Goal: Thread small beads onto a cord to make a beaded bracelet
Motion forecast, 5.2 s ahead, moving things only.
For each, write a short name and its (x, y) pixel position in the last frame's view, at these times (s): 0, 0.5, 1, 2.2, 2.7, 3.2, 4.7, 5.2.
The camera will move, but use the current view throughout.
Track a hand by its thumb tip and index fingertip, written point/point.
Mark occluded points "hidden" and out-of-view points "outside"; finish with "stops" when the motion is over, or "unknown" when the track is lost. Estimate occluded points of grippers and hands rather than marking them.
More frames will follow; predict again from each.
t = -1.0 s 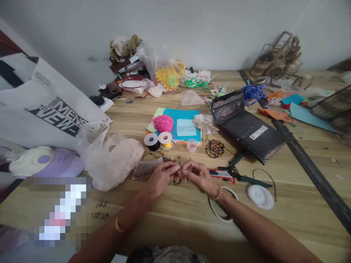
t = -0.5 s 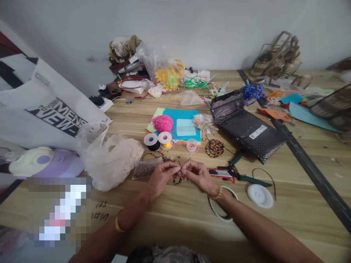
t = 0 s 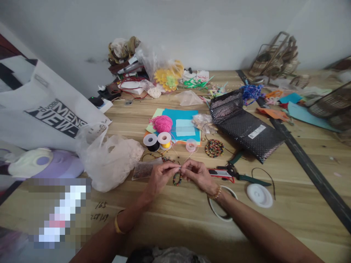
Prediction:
left hand: (179, 170)/(181, 169) (177, 169)/(178, 173) (179, 170)/(181, 174) (173, 165)/(174, 167) (173, 169)/(176, 170) (173, 168)/(174, 172) (177, 168)/(177, 169) (179, 171)/(179, 170)
right hand: (181, 170)/(183, 173) (180, 171)/(182, 173) (180, 173)/(179, 170) (183, 171)/(183, 172) (186, 164)/(186, 168) (186, 164)/(187, 167) (181, 171)/(183, 175) (181, 171)/(183, 175)

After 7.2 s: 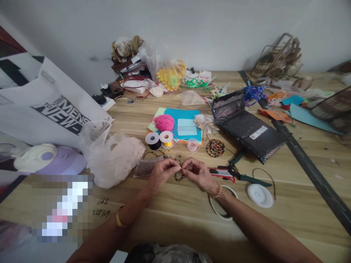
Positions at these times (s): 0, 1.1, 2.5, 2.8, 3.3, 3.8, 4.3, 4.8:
left hand: (180, 168)/(179, 170) (179, 167)/(178, 169) (178, 170)/(177, 171) (174, 169)/(174, 172) (178, 169)/(177, 170) (171, 162)/(176, 163) (173, 164)/(175, 164) (172, 163)/(183, 155)
right hand: (182, 171)/(184, 170) (183, 169)/(183, 170) (187, 161)/(189, 165) (187, 163)/(187, 165) (185, 165)/(185, 169) (186, 163)/(187, 168) stops

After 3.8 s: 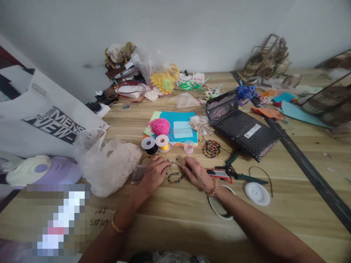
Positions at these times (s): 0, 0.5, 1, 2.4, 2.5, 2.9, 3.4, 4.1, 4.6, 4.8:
small clear bag of beads: (139, 175) (139, 175) (139, 175) (147, 175) (148, 176) (139, 174) stops
left hand: (168, 166)/(173, 167) (170, 167)/(172, 168) (169, 166)/(180, 158) (154, 167)/(163, 160) (155, 166)/(163, 161) (170, 167)/(172, 167) stops

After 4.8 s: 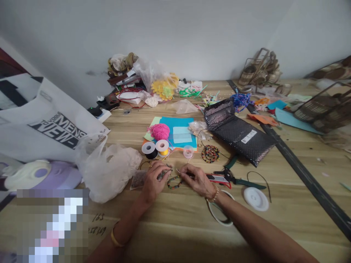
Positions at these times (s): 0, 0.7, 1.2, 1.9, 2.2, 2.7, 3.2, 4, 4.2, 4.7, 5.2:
left hand: (170, 171)/(170, 172) (174, 172)/(174, 173) (167, 172)/(169, 175) (165, 171)/(169, 171) (167, 170)/(170, 170) (169, 170)/(172, 170) (172, 171)/(172, 172) (175, 175)/(174, 174) stops

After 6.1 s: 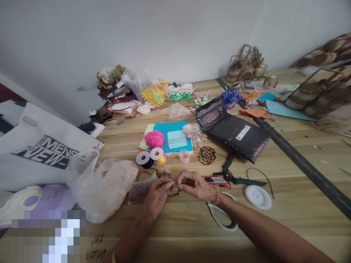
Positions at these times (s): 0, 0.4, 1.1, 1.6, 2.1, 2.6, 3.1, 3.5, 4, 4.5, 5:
left hand: (172, 185)/(171, 182) (172, 185)/(170, 182) (173, 185)/(171, 183) (173, 186)/(171, 183) (173, 185)/(170, 183) (174, 186)/(172, 184) (173, 186)/(174, 184) (173, 185)/(172, 188) (175, 187)/(174, 189) (173, 185)/(172, 183) (174, 186)/(172, 185)

